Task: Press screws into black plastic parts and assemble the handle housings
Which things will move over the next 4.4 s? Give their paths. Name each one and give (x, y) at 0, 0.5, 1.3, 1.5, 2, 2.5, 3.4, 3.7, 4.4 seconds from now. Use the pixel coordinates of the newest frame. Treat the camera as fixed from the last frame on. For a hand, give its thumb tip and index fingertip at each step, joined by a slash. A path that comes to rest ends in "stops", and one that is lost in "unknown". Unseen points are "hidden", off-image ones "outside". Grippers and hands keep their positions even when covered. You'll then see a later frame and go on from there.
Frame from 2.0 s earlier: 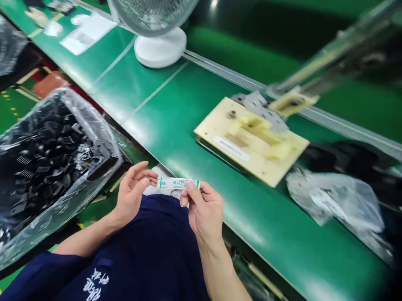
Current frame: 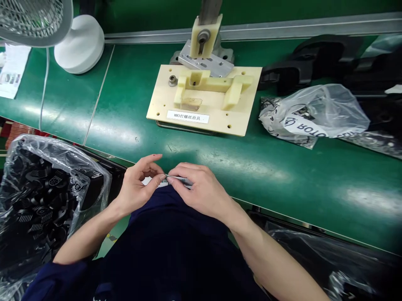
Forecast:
white and teal bandage wrapper: (177, 179) (181, 179) (193, 157) (190, 157) (179, 163) (177, 166) (168, 166) (163, 161) (177, 157)
tan adhesive bandage: hidden hidden hidden hidden hidden hidden hidden (143, 158) (151, 153)
left hand: (164, 174)/(163, 155) (166, 170)/(166, 157) (159, 145)/(158, 131) (150, 142)/(148, 129) (160, 157)/(159, 137) (160, 159)/(167, 146) (144, 159)/(128, 139) (140, 157)/(125, 137) (137, 151)/(122, 134)
right hand: (169, 174)/(165, 181) (170, 169)/(171, 174) (191, 153)/(187, 153) (188, 153)/(183, 153) (172, 158)/(166, 157) (168, 162)/(161, 161) (167, 167)/(167, 177) (170, 165)/(168, 161) (192, 156)/(190, 162)

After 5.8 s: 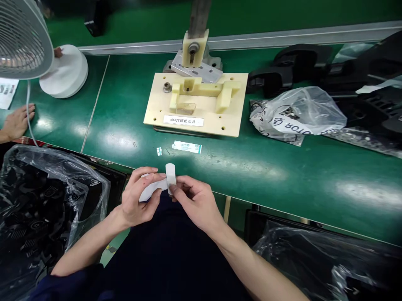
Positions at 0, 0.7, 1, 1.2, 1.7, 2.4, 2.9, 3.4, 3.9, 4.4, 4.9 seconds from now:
tan adhesive bandage: (170, 179) (159, 184) (160, 185) (158, 188) (191, 182) (184, 187) (193, 179) (185, 180) (171, 184) (162, 183) (154, 180)
white bandage backing strip: hidden hidden hidden hidden hidden (163, 205) (160, 159) (159, 142) stops
white bandage backing strip: hidden hidden hidden hidden hidden (185, 198) (193, 189) (185, 189) (175, 192) (170, 184) hidden
left hand: (158, 188)/(153, 173) (156, 182)/(149, 161) (156, 183)/(150, 162) (150, 173)/(142, 156) (156, 195)/(169, 177) (162, 194)/(160, 172) (156, 160)/(152, 143) (159, 176)/(149, 156) (164, 184)/(155, 162) (159, 179)/(148, 160) (149, 175)/(133, 162)
right hand: (169, 183)/(169, 191) (161, 187)/(155, 191) (162, 187)/(158, 195) (164, 195)/(163, 210) (194, 184)/(188, 182) (182, 192)/(182, 195) (191, 183)/(190, 185) (183, 183)/(182, 189) (175, 189)/(171, 194) (176, 183)/(171, 182) (159, 192)/(152, 187)

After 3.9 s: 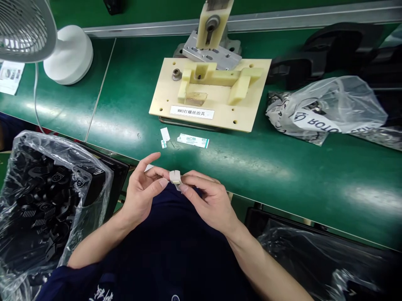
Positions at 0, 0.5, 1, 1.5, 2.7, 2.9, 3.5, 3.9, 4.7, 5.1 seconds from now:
tan adhesive bandage: (175, 177) (167, 176) (158, 173) (161, 174) (143, 160) (146, 165) (162, 179) (160, 183) (165, 189) (181, 162)
white bandage backing strip: (179, 186) (175, 177) hidden hidden (207, 147) stops
left hand: (168, 177)/(160, 154) (163, 171)/(153, 152) (153, 167)/(137, 153) (155, 171)/(139, 156) (137, 154)/(131, 144) (140, 158)/(138, 145) (162, 183)/(147, 145) (161, 186)/(149, 147) (155, 194)/(155, 158) (147, 184)/(148, 160)
right hand: (179, 182)/(175, 188) (181, 177)/(175, 175) (163, 185)/(156, 179) (163, 179)/(161, 183) (204, 160)/(201, 156) (186, 165)/(182, 162) (167, 176)/(164, 177) (158, 187)/(163, 188) (167, 182)/(175, 188) (179, 158)/(185, 160)

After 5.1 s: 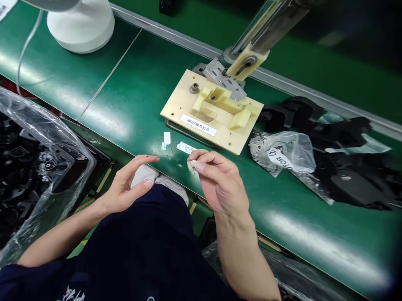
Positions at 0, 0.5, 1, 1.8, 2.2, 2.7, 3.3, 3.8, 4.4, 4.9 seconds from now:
tan adhesive bandage: (192, 166) (178, 165) (169, 164) (163, 173) (162, 174) (157, 178) (155, 181) (157, 189) (153, 196) (152, 185)
left hand: (151, 180)/(157, 157) (160, 171)/(164, 157) (158, 189)/(173, 183) (156, 188)/(169, 183) (156, 188)/(167, 183) (155, 185)/(163, 185) (152, 187)/(164, 191) (152, 191)/(165, 194) (148, 203)/(165, 197) (162, 203)/(168, 204)
right hand: (192, 163)/(197, 166) (184, 157)/(193, 166) (172, 162)/(177, 163) (162, 171)/(166, 172) (161, 172)/(165, 174) (158, 183)/(158, 185) (163, 203)/(153, 198) (165, 211)/(151, 202) (171, 209)/(147, 192) (175, 201)/(157, 178)

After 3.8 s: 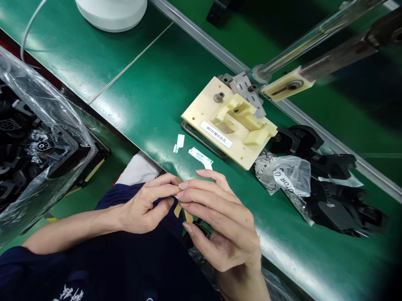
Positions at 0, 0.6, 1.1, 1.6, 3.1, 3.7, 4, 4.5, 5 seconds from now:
tan adhesive bandage: (180, 196) (180, 205) (177, 193) (177, 202) (171, 211) (150, 165) (153, 173) (158, 184) (162, 190)
left hand: (171, 196)/(187, 203) (173, 211)/(190, 207) (182, 211)/(187, 212) (179, 219)/(179, 217) (177, 218)/(181, 218) (134, 165)/(169, 169) (130, 170)/(168, 173) (137, 187)/(179, 188) (150, 203)/(177, 198)
right hand: (187, 221)/(178, 211) (199, 221)/(180, 203) (206, 215)/(198, 190) (209, 183)/(201, 177) (177, 196)/(172, 194) (170, 187)/(174, 183) (162, 183)/(165, 183) (171, 196)/(169, 196) (168, 196)/(164, 202)

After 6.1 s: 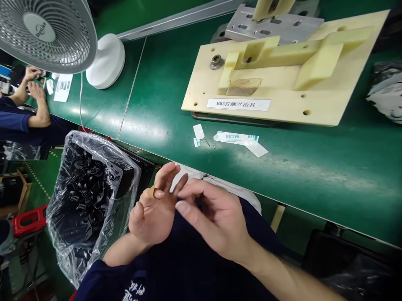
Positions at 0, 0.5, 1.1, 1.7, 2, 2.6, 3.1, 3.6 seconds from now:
tan adhesive bandage: (151, 192) (155, 189) (168, 182) (166, 196) (169, 198) (173, 194) (175, 193) (176, 187)
left hand: (134, 200)/(160, 198) (138, 193)/(163, 192) (156, 196)/(179, 187) (146, 186)/(169, 205) (146, 187)/(168, 209) (151, 185)/(170, 206) (152, 190)/(184, 193) (155, 193)/(185, 185)
right hand: (177, 197)/(180, 199) (169, 185)/(181, 196) (176, 182)/(189, 200) (183, 188)/(180, 180) (182, 190)/(179, 195) (188, 188)/(185, 194) (186, 198)/(189, 207) (186, 192)/(190, 203)

